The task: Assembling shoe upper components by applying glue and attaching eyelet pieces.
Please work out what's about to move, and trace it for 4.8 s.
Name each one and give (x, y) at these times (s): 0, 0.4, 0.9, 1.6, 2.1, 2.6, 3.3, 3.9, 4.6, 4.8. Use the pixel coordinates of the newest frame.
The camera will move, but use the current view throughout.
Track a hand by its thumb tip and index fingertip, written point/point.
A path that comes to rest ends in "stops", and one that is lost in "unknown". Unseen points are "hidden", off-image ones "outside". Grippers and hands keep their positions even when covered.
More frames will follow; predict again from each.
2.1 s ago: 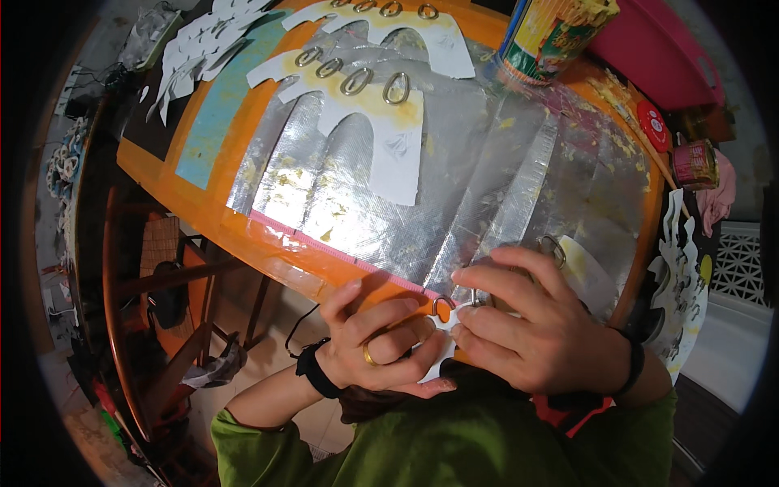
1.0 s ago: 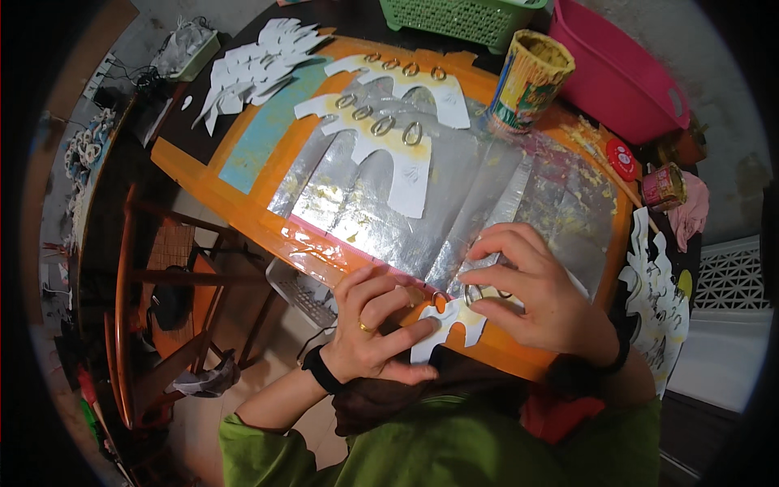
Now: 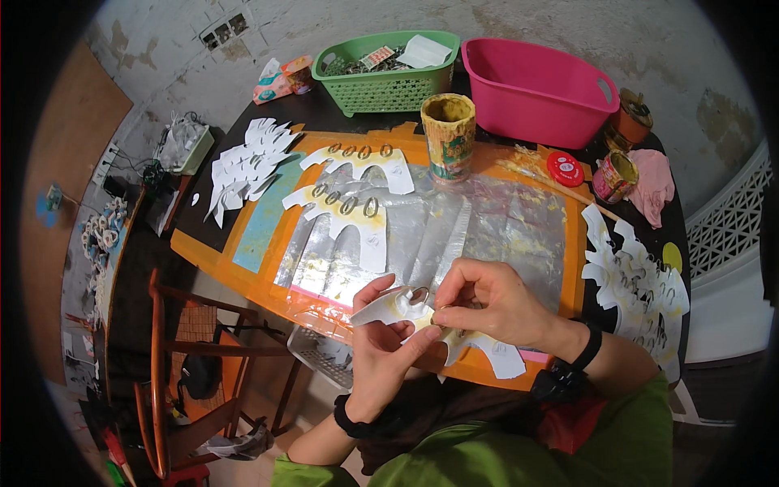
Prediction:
white shoe upper piece with metal eyelets: (426, 319) (427, 318) (434, 327) (424, 328) (423, 327) (430, 339) (436, 338) (453, 335) (458, 346) (458, 347)
left hand: (436, 335)/(390, 279) (430, 332)/(380, 283) (426, 326)/(372, 285) (409, 319)/(372, 293) (417, 325)/(378, 299) (433, 347)/(379, 304) (440, 344)/(430, 300) (442, 347)/(440, 331) (440, 352)/(441, 341) (440, 353)/(440, 343)
right hand: (439, 319)/(446, 308) (437, 316)/(447, 308) (438, 312)/(437, 308) (432, 320)/(436, 308) (432, 321)/(428, 309) (441, 328)/(439, 322) (454, 339)/(451, 330) (465, 335)/(456, 325) stops

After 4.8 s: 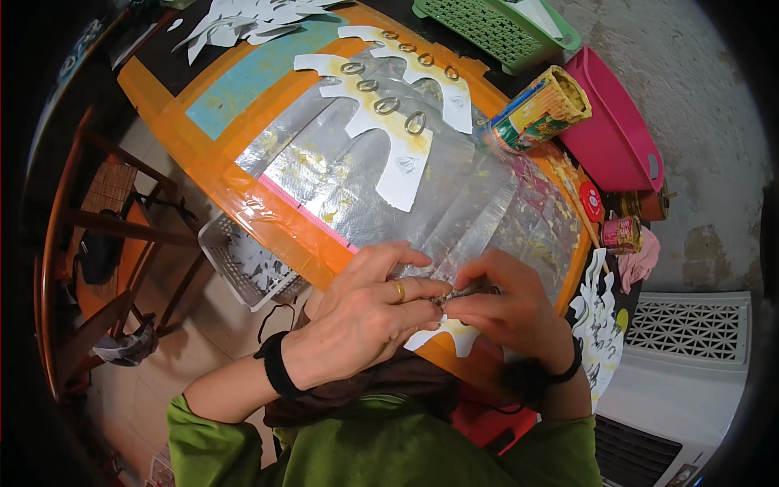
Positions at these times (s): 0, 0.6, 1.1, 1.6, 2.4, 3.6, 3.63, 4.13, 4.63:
white shoe upper piece with metal eyelets: (450, 326) (440, 326) (443, 326) (441, 327) (426, 321) (414, 335) (413, 335) stops
left hand: (425, 326)/(434, 316) (434, 326)/(429, 312) (426, 325)/(424, 317) (427, 328)/(425, 318) (416, 333)/(413, 312) (375, 327)/(409, 320) (375, 327)/(407, 322) (373, 332)/(406, 317) (371, 352)/(391, 334)
right hand: (458, 310)/(457, 307) (455, 335)/(461, 330) (454, 350)/(471, 356) (449, 352)/(457, 344) (444, 352)/(439, 327) (440, 358)/(437, 342) (439, 358)/(438, 342) (436, 353)/(427, 325) (447, 353)/(444, 336)

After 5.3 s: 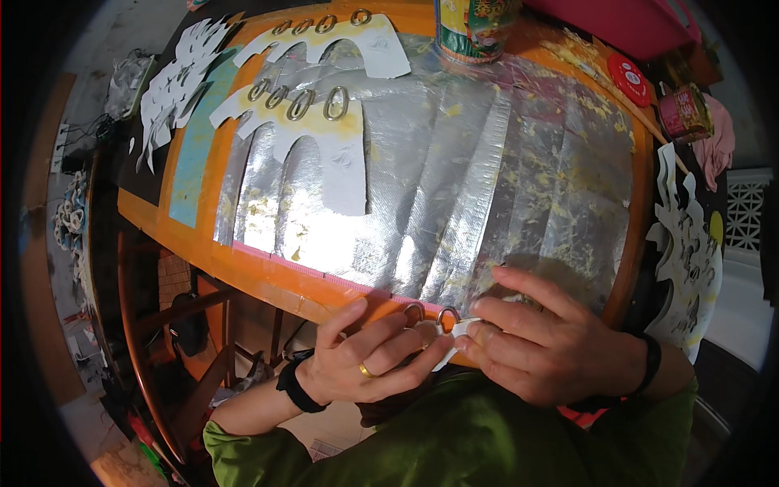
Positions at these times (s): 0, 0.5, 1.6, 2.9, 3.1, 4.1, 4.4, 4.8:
white shoe upper piece with metal eyelets: (455, 331) (453, 334) (453, 329) (451, 330) (445, 324) (473, 321) (478, 325) (481, 332)
left hand: (417, 341)/(439, 346) (418, 347)/(444, 354) (423, 345)/(447, 349) (443, 370)/(445, 345) (446, 357)/(446, 340) (468, 315)/(412, 281) (471, 318)/(410, 276) (475, 327)/(444, 283)
right hand: (484, 355)/(486, 345) (479, 357)/(491, 351) (489, 362)/(485, 342) (466, 342)/(472, 322) (470, 333)/(481, 315) (485, 322)/(502, 296) (485, 329)/(491, 293) (488, 334)/(493, 319)

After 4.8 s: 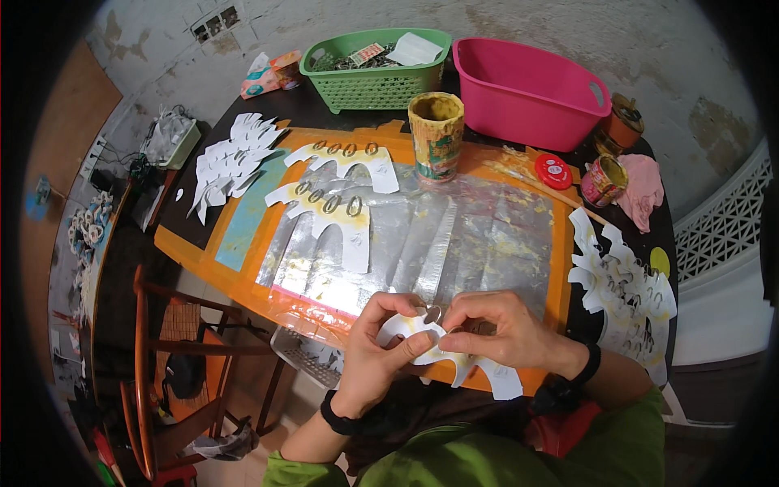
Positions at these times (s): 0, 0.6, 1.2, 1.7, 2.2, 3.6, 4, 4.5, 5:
white shoe upper piece with metal eyelets: (438, 346) (445, 341) (444, 341) (449, 350) (441, 343) (427, 336) (426, 338) stops
wooden glue stick: (554, 194) (554, 194) (554, 194) (554, 194) (554, 194) (591, 183) (552, 234) (500, 266) (497, 263)
left hand: (432, 339)/(412, 313) (462, 359)/(404, 276) (455, 354)/(407, 274) (461, 363)/(416, 272) (443, 348)/(391, 267) (407, 323)/(406, 306) (407, 323)/(401, 312) (402, 328)/(399, 319) (402, 321)/(398, 313)
right hand: (442, 346)/(447, 340) (446, 340)/(460, 341) (441, 335)/(443, 313) (445, 337)/(442, 309) (455, 314)/(443, 305) (591, 186)/(592, 184) (594, 236)/(587, 221) (520, 265)/(514, 261) (510, 279)/(512, 274)

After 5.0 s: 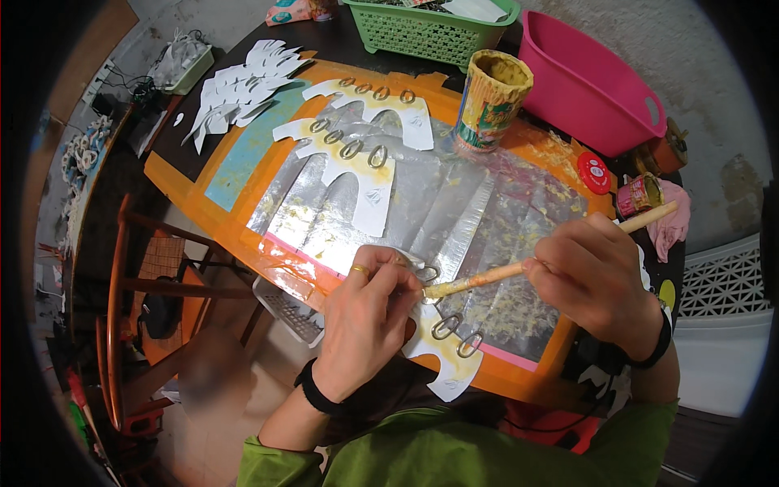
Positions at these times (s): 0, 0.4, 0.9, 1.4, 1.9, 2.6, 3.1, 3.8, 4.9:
white shoe upper piece with metal eyelets: (428, 326) (427, 326) (426, 326) (427, 324) (428, 324) (430, 322) (441, 325) (447, 312) (428, 314)
wooden glue stick: (540, 262) (540, 260) (538, 269) (550, 273) (604, 181) (589, 185) (603, 200) stops
left hand: (410, 297)/(408, 289) (414, 297)/(406, 286) (412, 295)/(402, 279) (412, 294)/(396, 267) (409, 291)/(412, 234) (409, 294)/(437, 237) (428, 316)/(364, 218) (438, 314)/(394, 234) (433, 314)/(429, 261)
right hand: (543, 280)/(550, 277) (548, 272)/(547, 262) (555, 277)/(548, 266) (571, 278)/(562, 266) (620, 214)/(620, 195) (611, 202)/(615, 196) (455, 329)/(456, 297) (446, 297)/(452, 290) (448, 331)/(457, 312)

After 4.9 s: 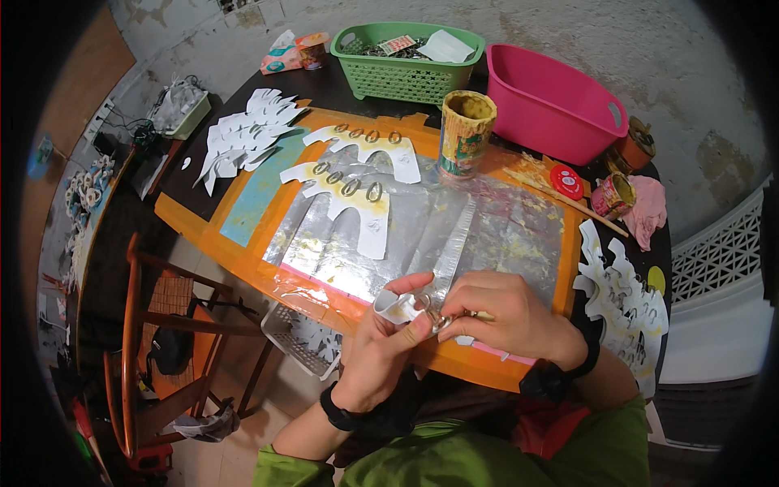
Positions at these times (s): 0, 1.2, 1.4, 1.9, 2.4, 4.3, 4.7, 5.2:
white shoe upper piece with metal eyelets: (428, 321) (435, 319) (439, 322) (440, 313) (439, 310) (470, 337) stops
left hand: (432, 319)/(425, 277) (423, 312)/(402, 271) (432, 321)/(397, 265) (443, 326)/(386, 264) (441, 320)/(373, 274) (460, 342)/(473, 286) (460, 337)/(474, 299) (461, 338)/(464, 322)
right hand: (448, 335)/(453, 316) (450, 307)/(451, 297) (447, 314)/(454, 306) (448, 308)/(454, 302) (452, 297)/(446, 292) (476, 332)/(479, 323) (484, 340)/(490, 334) (484, 343)/(488, 334)

